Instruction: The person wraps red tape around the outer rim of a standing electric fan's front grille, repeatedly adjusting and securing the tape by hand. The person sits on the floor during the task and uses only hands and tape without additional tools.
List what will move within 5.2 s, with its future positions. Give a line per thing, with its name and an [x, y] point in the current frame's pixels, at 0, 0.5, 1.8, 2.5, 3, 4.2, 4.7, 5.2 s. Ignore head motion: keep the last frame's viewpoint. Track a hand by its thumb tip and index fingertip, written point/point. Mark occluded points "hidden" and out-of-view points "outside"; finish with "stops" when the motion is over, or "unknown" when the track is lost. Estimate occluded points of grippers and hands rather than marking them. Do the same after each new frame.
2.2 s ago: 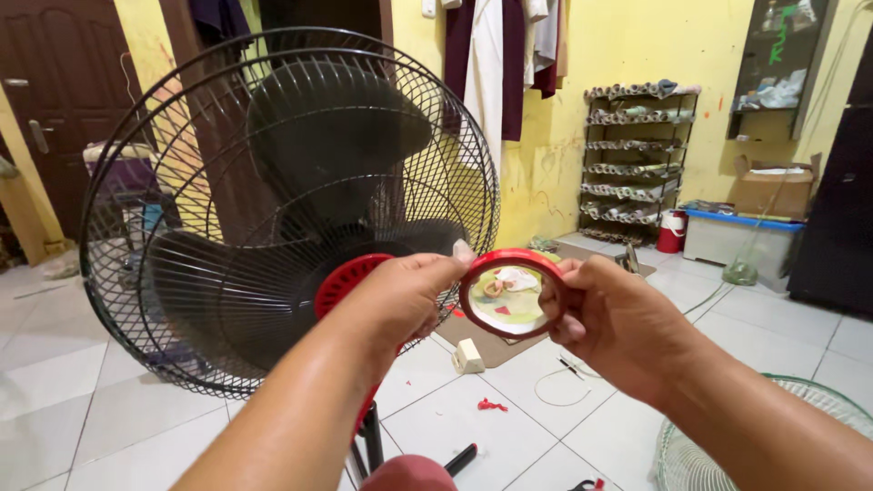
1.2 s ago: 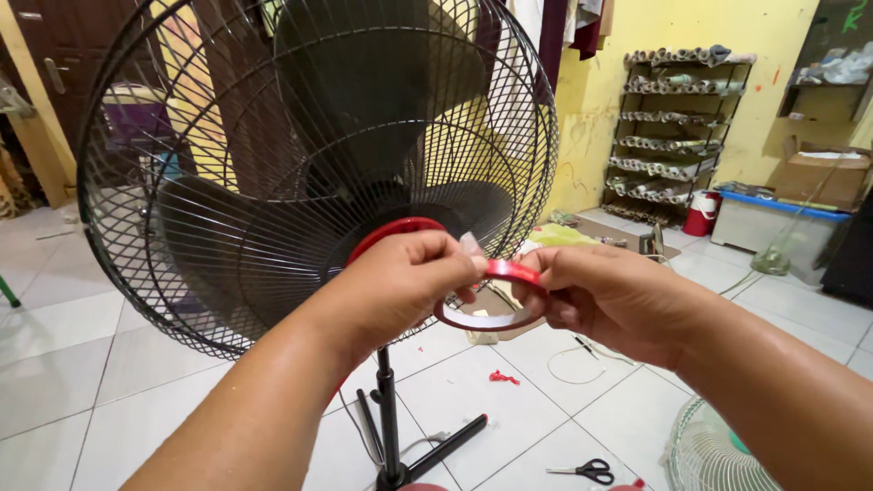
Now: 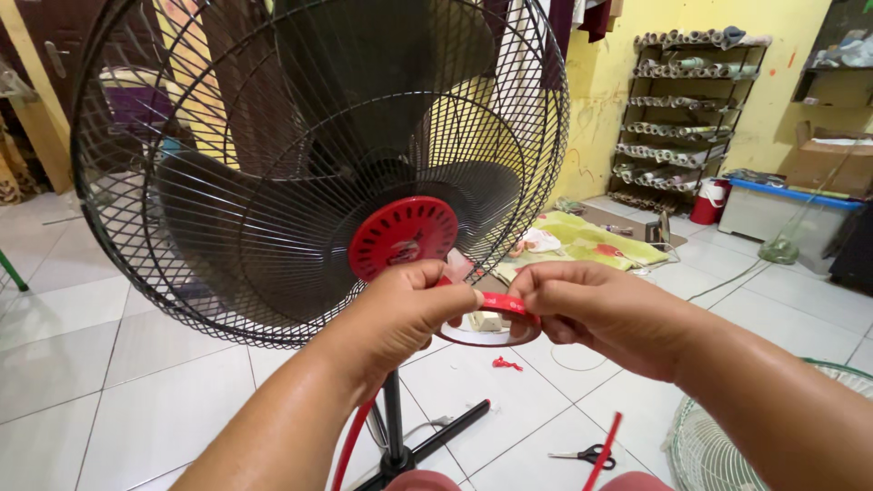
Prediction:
red tape roll: [488, 318] [494, 318] [478, 336] [496, 318] [507, 310] [481, 301] [477, 317] [480, 319]
red plastic fan rim band: [355, 434] [453, 293] [351, 430] [687, 471] [369, 420] [331, 412] [328, 434] [318, 445]
left hand: [479, 298]/[469, 305] [501, 309]/[496, 306] [485, 321]/[472, 330] [493, 309]/[477, 324] [480, 293]/[483, 310] [450, 281]/[439, 293] [480, 315]/[469, 321] [481, 315]/[472, 319]
right hand: [527, 298]/[516, 307] [514, 306]/[511, 325] [494, 323]/[492, 340] [510, 313]/[499, 311] [559, 285]/[541, 280] [540, 275]/[523, 285] [485, 304]/[499, 326] [505, 306]/[495, 322]

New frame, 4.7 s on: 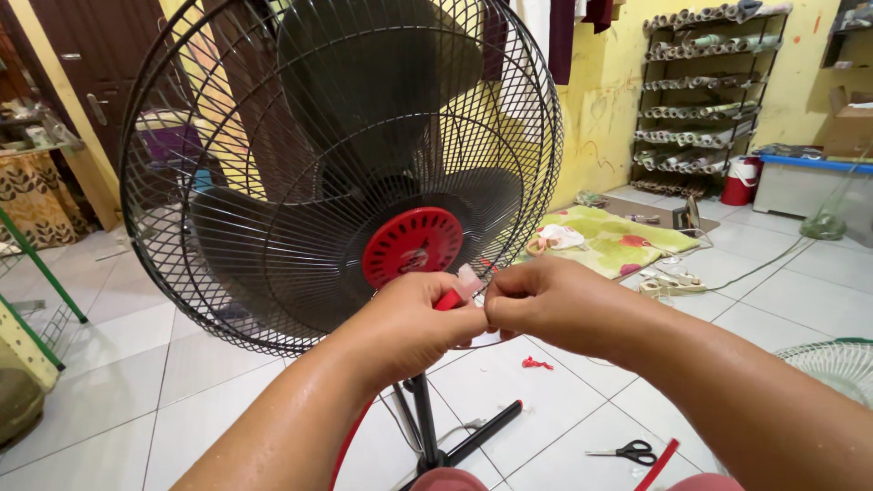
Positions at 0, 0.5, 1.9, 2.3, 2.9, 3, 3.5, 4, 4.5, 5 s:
red tape roll: [483, 325] [484, 327] [474, 357] [471, 377] [482, 367] [483, 357] [467, 326] [475, 338] [508, 364] [495, 366]
red plastic fan rim band: [349, 436] [340, 446] [337, 439] [340, 441] [366, 428] [365, 428] [360, 447] [362, 449] [368, 432] [381, 429]
left hand: [484, 322]/[475, 329] [484, 323]/[477, 327] [476, 331]/[471, 338] [469, 326]/[470, 332] [454, 300]/[462, 316] [450, 295]/[458, 313] [430, 308]/[446, 322] [457, 319]/[462, 343] [489, 296]/[478, 304] [507, 292]/[500, 292]
right hand: [490, 312]/[505, 332] [508, 314]/[500, 329] [501, 336]/[478, 325] [501, 335]/[499, 337] [502, 301]/[508, 300] [516, 283]/[513, 289] [560, 188]/[551, 196] [538, 171]/[529, 184] [522, 211]/[515, 204] [510, 248]/[510, 243]

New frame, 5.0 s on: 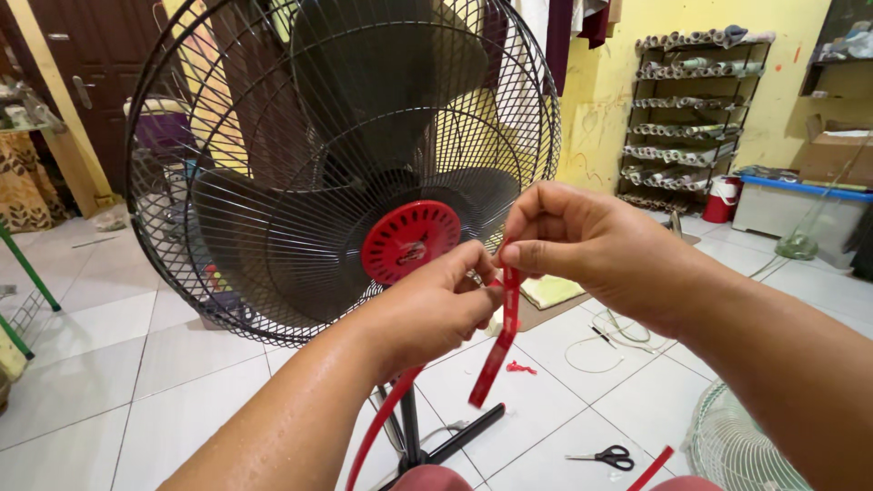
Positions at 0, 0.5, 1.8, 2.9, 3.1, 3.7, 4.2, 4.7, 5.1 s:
red tape roll: [491, 366] [498, 402] [563, 425] [495, 372] [552, 371] [506, 232] [428, 228] [300, 204] [18, 211]
red plastic fan rim band: [377, 426] [499, 275] [350, 322] [486, 268] [485, 251] [347, 396] [386, 342] [357, 354] [302, 350]
left hand: [504, 294]/[497, 294] [512, 284]/[498, 285] [547, 303]/[551, 272] [501, 277]/[506, 275] [501, 259]/[504, 262] [515, 86]/[516, 94] [419, 70]/[431, 70] [206, 0]/[221, 9] outside
right hand: [509, 250]/[509, 246] [515, 250]/[517, 249] [571, 258]/[567, 268] [521, 330]/[501, 316] [509, 332]/[494, 321] [454, 383]/[434, 344] [371, 375]/[379, 383] [401, 407]/[396, 397] [431, 387]/[424, 380]

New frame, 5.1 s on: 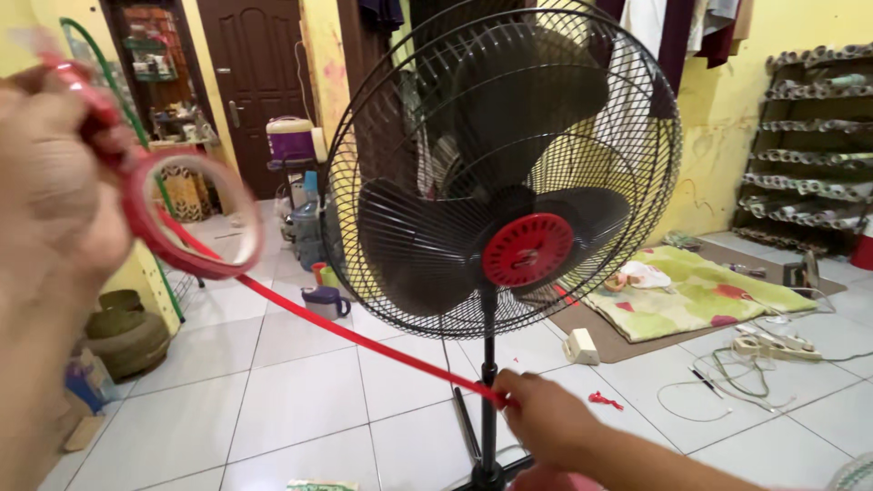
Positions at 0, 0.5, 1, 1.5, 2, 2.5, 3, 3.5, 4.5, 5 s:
red tape roll: [194, 214] [125, 286] [157, 323] [151, 341] [144, 332] [224, 285] [221, 205] [280, 162] hidden hidden
red plastic fan rim band: [396, 355] [456, 369] [426, 404] [440, 473] outside [454, 486] [435, 380] [463, 395] [457, 359] [460, 391]
left hand: [85, 84]/[73, 66] [21, 198]/[25, 198] [73, 254]/[77, 248] [74, 269]/[87, 259] [101, 242]/[110, 233] [157, 205]/[162, 198] [131, 105]/[154, 106] [218, 27]/[228, 23] [358, 23]/[354, 19] [366, 22]/[359, 18]
right hand: [507, 407]/[500, 399] [601, 346]/[589, 339] [662, 325]/[656, 296] [749, 324]/[756, 323] [822, 251]/[824, 268] [748, 238]/[748, 236] [728, 166]/[716, 168] [684, 121]/[676, 133] [657, 88]/[647, 110] [655, 77]/[639, 99]

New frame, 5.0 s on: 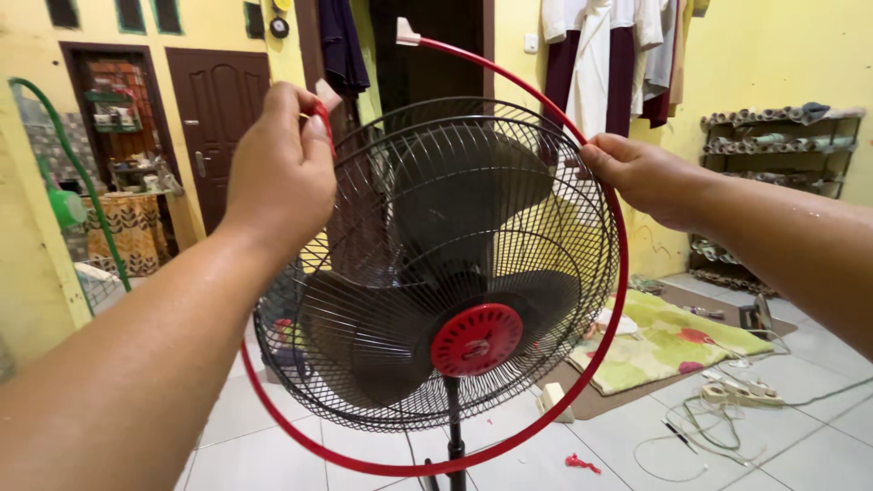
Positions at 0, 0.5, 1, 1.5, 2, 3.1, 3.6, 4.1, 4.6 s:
red tape roll: hidden hidden hidden [287, 254] [309, 250] [322, 249] [289, 238] [279, 232] [269, 226]
red plastic fan rim band: [423, 469] [631, 388] [641, 396] [673, 403] [666, 397] [646, 396] [636, 349] [621, 334] [632, 336]
black front fan grille with red hub: [458, 303] [455, 303] [455, 300] [451, 303] [449, 298] [455, 296] [451, 284] [440, 284] [442, 285]
left hand: [318, 117]/[312, 113] [311, 131]/[307, 125] [309, 136]/[303, 128] [308, 137]/[303, 129] [318, 146]/[316, 140] [324, 141]/[322, 140] [297, 108]/[294, 106] [293, 97]/[287, 97] [302, 98]/[299, 95]
right hand: [583, 154]/[573, 171] [578, 149]/[574, 165] [580, 145]/[582, 168] [582, 142]/[584, 165] [577, 136]/[584, 158] [580, 132]/[586, 149] [574, 118]/[583, 140] [575, 124]/[589, 135] [578, 122]/[590, 135]

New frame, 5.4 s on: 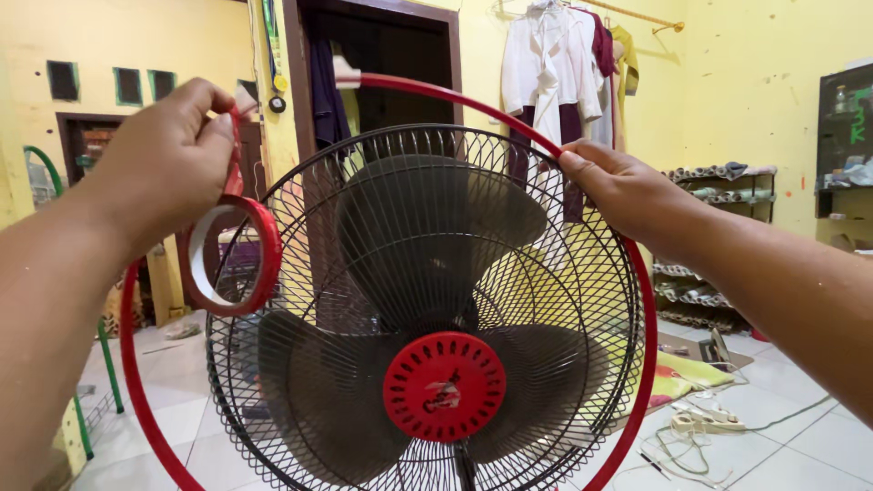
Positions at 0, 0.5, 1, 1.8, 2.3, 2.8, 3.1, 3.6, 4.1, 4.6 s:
red tape roll: [232, 256] [188, 252] [184, 264] hidden hidden [251, 207] [233, 216] [259, 199] [310, 230] [267, 239]
red plastic fan rim band: [644, 396] [650, 395] [636, 384] [648, 374] [639, 364] [637, 373] [643, 364] [632, 387] [622, 391] [607, 394]
black front fan grille with red hub: [436, 349] [440, 356] [428, 373] [433, 376] [433, 376] [432, 373] [435, 376] [413, 373] [430, 355] [428, 362]
left hand: [228, 128]/[241, 127] [156, 127]/[173, 128] [167, 143]/[186, 136] [177, 136]/[186, 134] [198, 143]/[211, 139] [252, 145]/[268, 141] [239, 126]/[261, 131] [267, 104]/[279, 101] [280, 107]/[289, 110] [291, 117]/[300, 118]
right hand: [565, 161]/[553, 171] [566, 156]/[548, 170] [594, 160]/[567, 170] [640, 159]/[614, 175] [617, 164]/[592, 177] [580, 167]/[566, 166] [536, 146]/[512, 138] [452, 149]/[460, 138] [473, 136]/[488, 155] [464, 130]/[478, 144]

